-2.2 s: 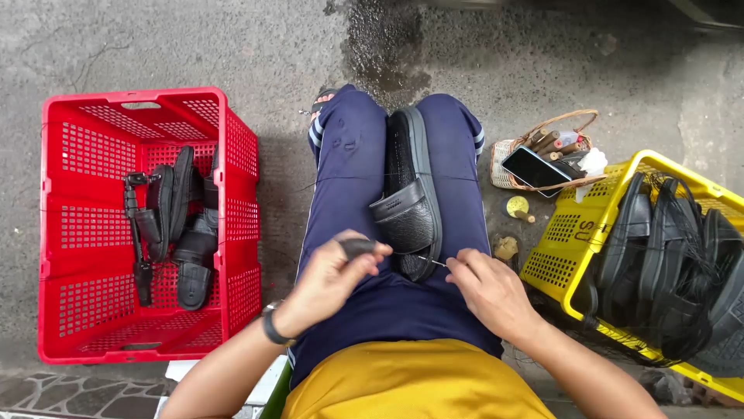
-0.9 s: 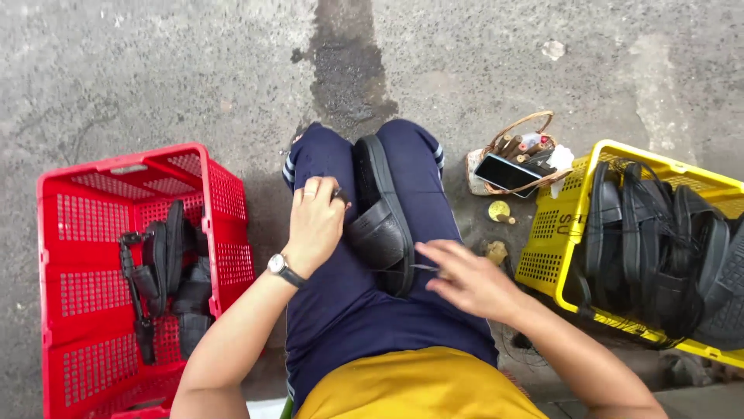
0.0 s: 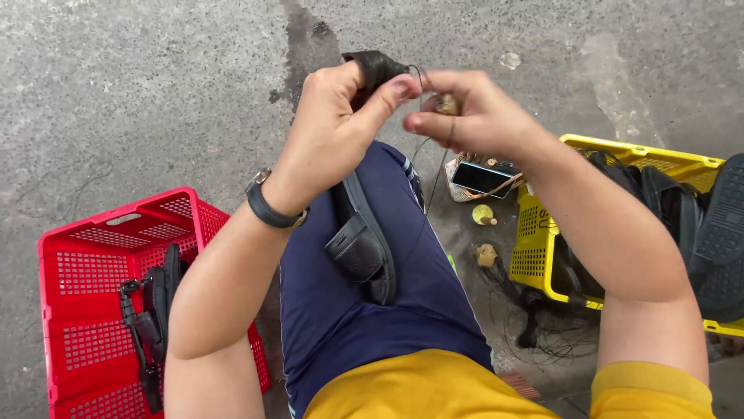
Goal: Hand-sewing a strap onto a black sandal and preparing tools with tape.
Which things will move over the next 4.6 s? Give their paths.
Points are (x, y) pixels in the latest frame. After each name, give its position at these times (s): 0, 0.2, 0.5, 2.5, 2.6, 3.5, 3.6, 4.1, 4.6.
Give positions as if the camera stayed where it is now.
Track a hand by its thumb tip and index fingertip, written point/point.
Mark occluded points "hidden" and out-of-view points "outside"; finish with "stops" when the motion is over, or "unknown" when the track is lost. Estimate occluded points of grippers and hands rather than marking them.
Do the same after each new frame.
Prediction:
black slide sandal: (363, 236) (363, 236) (363, 236) (363, 236) (358, 231) (359, 222) (358, 221) (360, 225) (364, 227)
wooden-handled sewing awl: (444, 105) (448, 91) (459, 84) (412, 274) (391, 280) hidden hidden hidden (388, 272)
black sewing thread: (435, 163) (433, 133) (431, 130) hidden (281, 295) hidden hidden hidden hidden
left hand: (409, 82)/(416, 88) (387, 105)/(396, 110) (410, 219)/(423, 211) unknown
right hand: (408, 124)/(400, 104) (407, 94)/(439, 104) (416, 76)/(457, 86) (399, 293)/(383, 249) (396, 283)/(377, 257) (418, 265)/(391, 259) (419, 265)/(391, 259) (400, 278)/(379, 269) (405, 280)/(390, 264)

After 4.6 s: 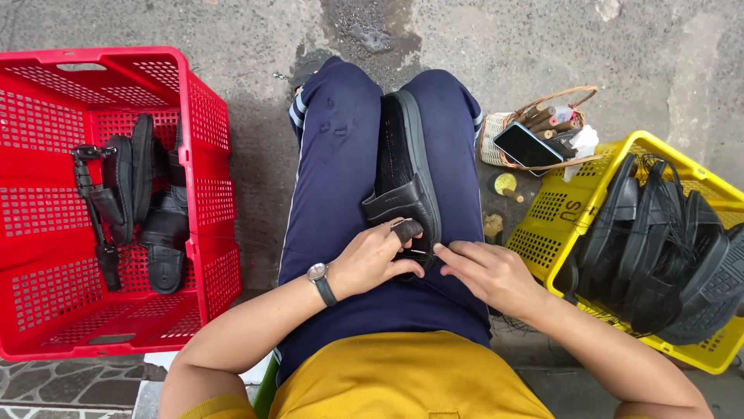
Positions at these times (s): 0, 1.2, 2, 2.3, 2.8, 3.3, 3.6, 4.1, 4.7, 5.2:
wooden-handled sewing awl: (428, 254) (428, 252) (469, 277) (472, 272) (467, 272) (463, 273) (461, 273) (448, 264) (432, 254) (421, 246)
black sewing thread: hidden hidden (430, 269) (439, 258) hidden hidden hidden (404, 162) (381, 214) (364, 252)
left hand: (422, 269)/(416, 236) (411, 282)/(420, 280) (425, 272)/(410, 259) (409, 283)/(413, 267) (410, 269)/(401, 261) (307, 229)/(288, 181) (387, 266)/(374, 272) (432, 254)/(401, 257) (425, 273)/(411, 249) (426, 270)/(424, 226)
right hand: (445, 268)/(434, 248) (439, 263)/(431, 247) (440, 283)/(436, 277) (439, 279)/(445, 271) (451, 272)/(450, 269) (632, 219)/(641, 189) (450, 258)/(439, 239) (439, 255)/(426, 231) (467, 258)/(437, 242) (447, 257)/(431, 244)

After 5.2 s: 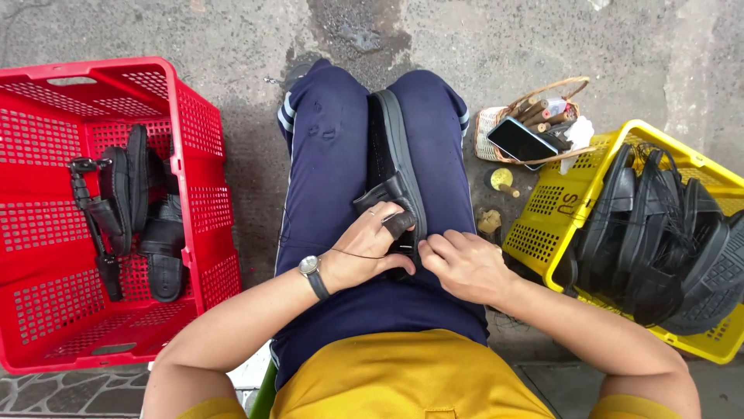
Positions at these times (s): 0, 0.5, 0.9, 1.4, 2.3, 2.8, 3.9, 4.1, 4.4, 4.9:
wooden-handled sewing awl: (412, 247) (418, 248) (418, 248) (418, 248) (477, 245) (459, 250) (458, 257) (458, 259) (437, 264) (435, 251)
black sewing thread: (355, 255) (369, 253) (322, 244) (403, 248) (437, 249) (427, 246) (364, 242) (375, 254) (368, 244) (358, 232)
left hand: (417, 270)/(413, 227) (194, 281)/(180, 290) (410, 262)/(404, 268) (405, 261)/(403, 245) (416, 264)/(407, 227) (409, 272)/(400, 230) (316, 232)/(304, 207) (363, 262)/(345, 263) (416, 213)/(395, 233) (302, 224)/(278, 232)
right hand: (438, 257)/(421, 244) (435, 257)/(432, 245) (434, 258)/(430, 247) (440, 256)/(424, 243) (447, 261)/(449, 251) (430, 250)/(428, 246) (482, 252)/(466, 206) (440, 265)/(429, 232) (436, 243)/(420, 234) (449, 255)/(432, 241)

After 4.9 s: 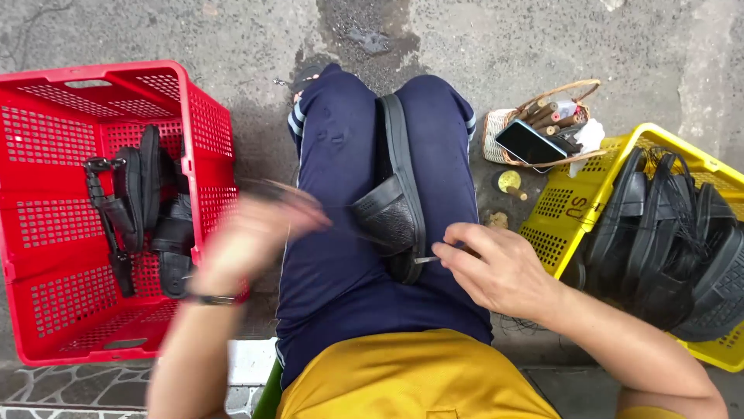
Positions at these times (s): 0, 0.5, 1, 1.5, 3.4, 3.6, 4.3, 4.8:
black slide sandal: (395, 191) (399, 188) (395, 185) (387, 191) hidden hidden (404, 206) (404, 206)
wooden-handled sewing awl: (435, 258) (426, 252) (418, 248) (413, 253) hidden hidden (558, 134) (440, 207)
black sewing thread: (360, 236) (341, 139) (341, 139) (347, 134) hidden hidden hidden hidden
roll of cream masking tape: hidden hidden hidden hidden hidden hidden (471, 105) (389, 152)
left hand: (305, 227)/(281, 235) (401, 238)/(419, 209) (408, 242)/(403, 217) (399, 282)/(408, 276) unknown
right hand: (448, 263)/(432, 249) (457, 260)/(431, 243) (433, 256)/(420, 238) (431, 265)/(428, 259) outside unknown

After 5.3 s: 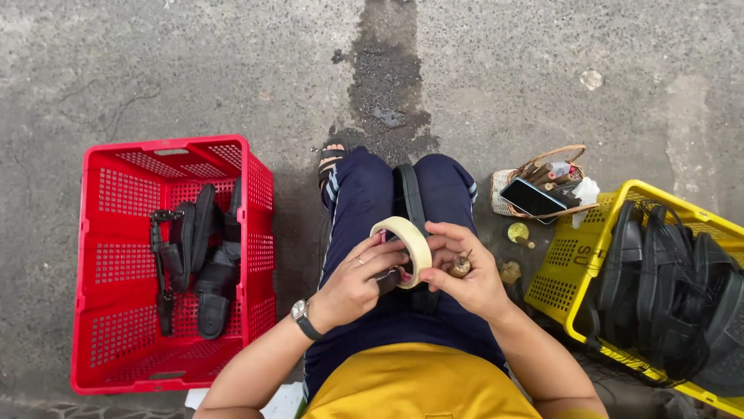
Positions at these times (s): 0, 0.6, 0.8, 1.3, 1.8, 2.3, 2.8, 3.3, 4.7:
wooden-handled sewing awl: (460, 265) (444, 294) (451, 286) hidden hidden hidden hidden hidden (542, 324)
roll of cream masking tape: (401, 251) (403, 253) (400, 249) (397, 265) (397, 269) (396, 270) (402, 281) (415, 292) (473, 340)
left hand: (397, 275)/(398, 280) (427, 285)/(416, 265) (421, 285)/(414, 273) (418, 300)/(410, 289) (413, 301)/(407, 289) (408, 302)/(403, 289) (411, 313)/(409, 299) (421, 331)/(421, 313) (483, 341)/(484, 325)
right hand: (421, 274)/(429, 229) (415, 289)/(417, 270) (431, 289)/(437, 255) (440, 290)/(416, 273) (441, 293)/(413, 276) (449, 293)/(430, 267) (480, 264)/(464, 238) (473, 269)/(473, 268) (499, 345)/(489, 305)

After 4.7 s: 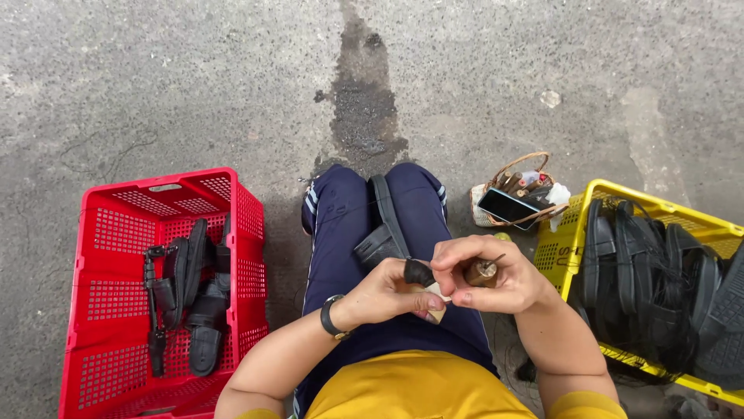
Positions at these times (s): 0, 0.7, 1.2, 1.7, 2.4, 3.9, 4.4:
wooden-handled sewing awl: (482, 271) (447, 291) (446, 295) (436, 321) (469, 318) (472, 308) hidden
roll of cream masking tape: (432, 303) (392, 282) (395, 248) (381, 217) (379, 207) (373, 317) (356, 259)
left hand: (447, 310)/(447, 295) (407, 268)/(407, 275) (398, 243)/(391, 215) (396, 232)/(381, 186) (391, 230)/(395, 212) (418, 335)/(422, 312) (438, 267)/(397, 229)
right hand: (449, 297)/(436, 260) (403, 291)/(420, 224) (402, 292)/(396, 239) (404, 316)/(408, 265) (433, 313)/(444, 243) (455, 328)/(475, 258) (438, 238)/(424, 222)

